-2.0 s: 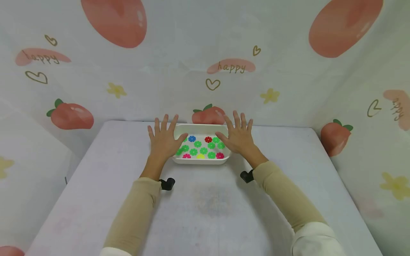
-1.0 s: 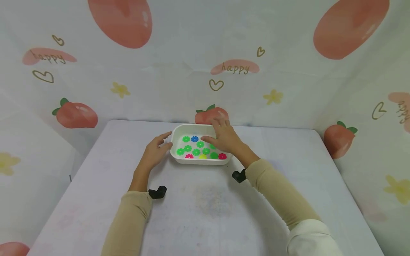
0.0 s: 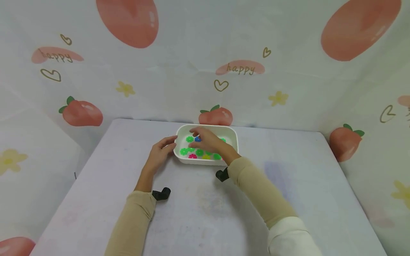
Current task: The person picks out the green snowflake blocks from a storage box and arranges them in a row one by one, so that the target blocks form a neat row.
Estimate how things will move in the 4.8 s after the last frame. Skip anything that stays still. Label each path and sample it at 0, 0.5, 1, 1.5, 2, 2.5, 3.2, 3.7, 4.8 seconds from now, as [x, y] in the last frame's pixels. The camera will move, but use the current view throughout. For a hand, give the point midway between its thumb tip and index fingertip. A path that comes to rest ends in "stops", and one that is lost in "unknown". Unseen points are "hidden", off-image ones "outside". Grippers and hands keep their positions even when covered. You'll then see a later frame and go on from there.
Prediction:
green snowflake block: [184, 151] [184, 151] [184, 151] [183, 150] [187, 143] [193, 137] [210, 132] [220, 130] [245, 139]
right hand: [187, 139] [181, 145] [179, 149] [180, 151] [184, 145] [190, 137] [206, 132] [219, 130] [246, 137]

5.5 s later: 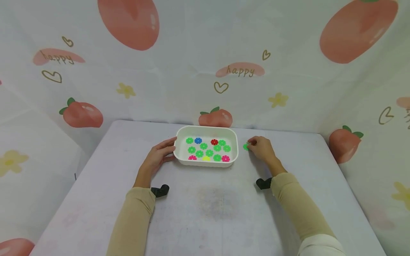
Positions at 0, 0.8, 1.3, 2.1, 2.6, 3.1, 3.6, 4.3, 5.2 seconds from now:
green snowflake block: [192, 149] [192, 149] [192, 149] [192, 149] [192, 149] [192, 149] [192, 149] [190, 150] [196, 138]
right hand: [247, 145] [244, 130] [231, 126] [205, 126] [193, 133] [186, 142] [186, 148] [186, 151] [193, 137]

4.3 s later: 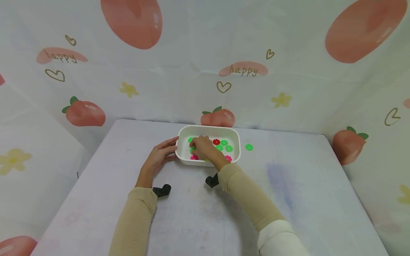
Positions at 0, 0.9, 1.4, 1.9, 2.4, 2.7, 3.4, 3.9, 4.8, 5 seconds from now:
green snowflake block: [192, 149] [198, 138] [208, 131] [220, 129] [234, 129] [242, 132] [255, 142] [257, 148] stops
right hand: [188, 151] [195, 137] [207, 130] [220, 128] [234, 127] [242, 130] [256, 140] [259, 146] [257, 134] [254, 131]

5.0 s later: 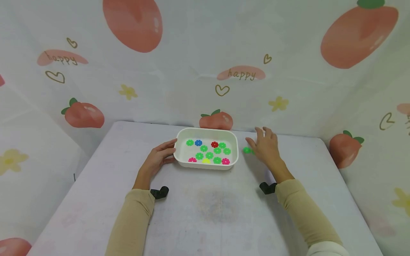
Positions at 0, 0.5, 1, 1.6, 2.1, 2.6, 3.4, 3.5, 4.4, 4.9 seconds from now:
right hand: [251, 133] [240, 129] [225, 129] [209, 135] [196, 139] [187, 141] [182, 145] [183, 145] [187, 151] [190, 147]

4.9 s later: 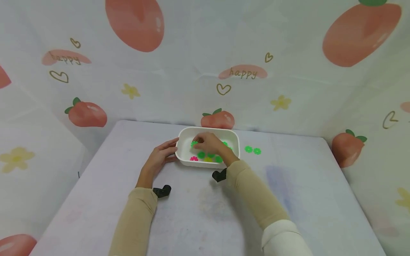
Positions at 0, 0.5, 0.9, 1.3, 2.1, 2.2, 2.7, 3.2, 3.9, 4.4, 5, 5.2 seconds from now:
green snowflake block: [194, 144] [200, 139] [210, 133] [222, 129] [238, 133] [241, 135] [255, 142] [264, 149] stops
right hand: [191, 146] [196, 139] [207, 132] [220, 127] [238, 131] [241, 133] [255, 140] [265, 147] [265, 150] [264, 150] [263, 138] [261, 135]

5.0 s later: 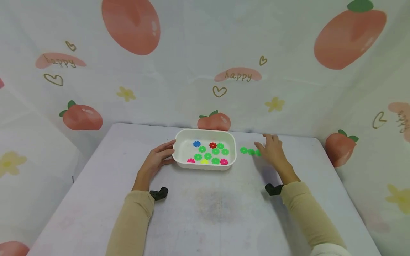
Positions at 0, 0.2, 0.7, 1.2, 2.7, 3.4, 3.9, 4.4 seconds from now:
right hand: [259, 139] [257, 136] [245, 134] [231, 135] [199, 146] [193, 154] stops

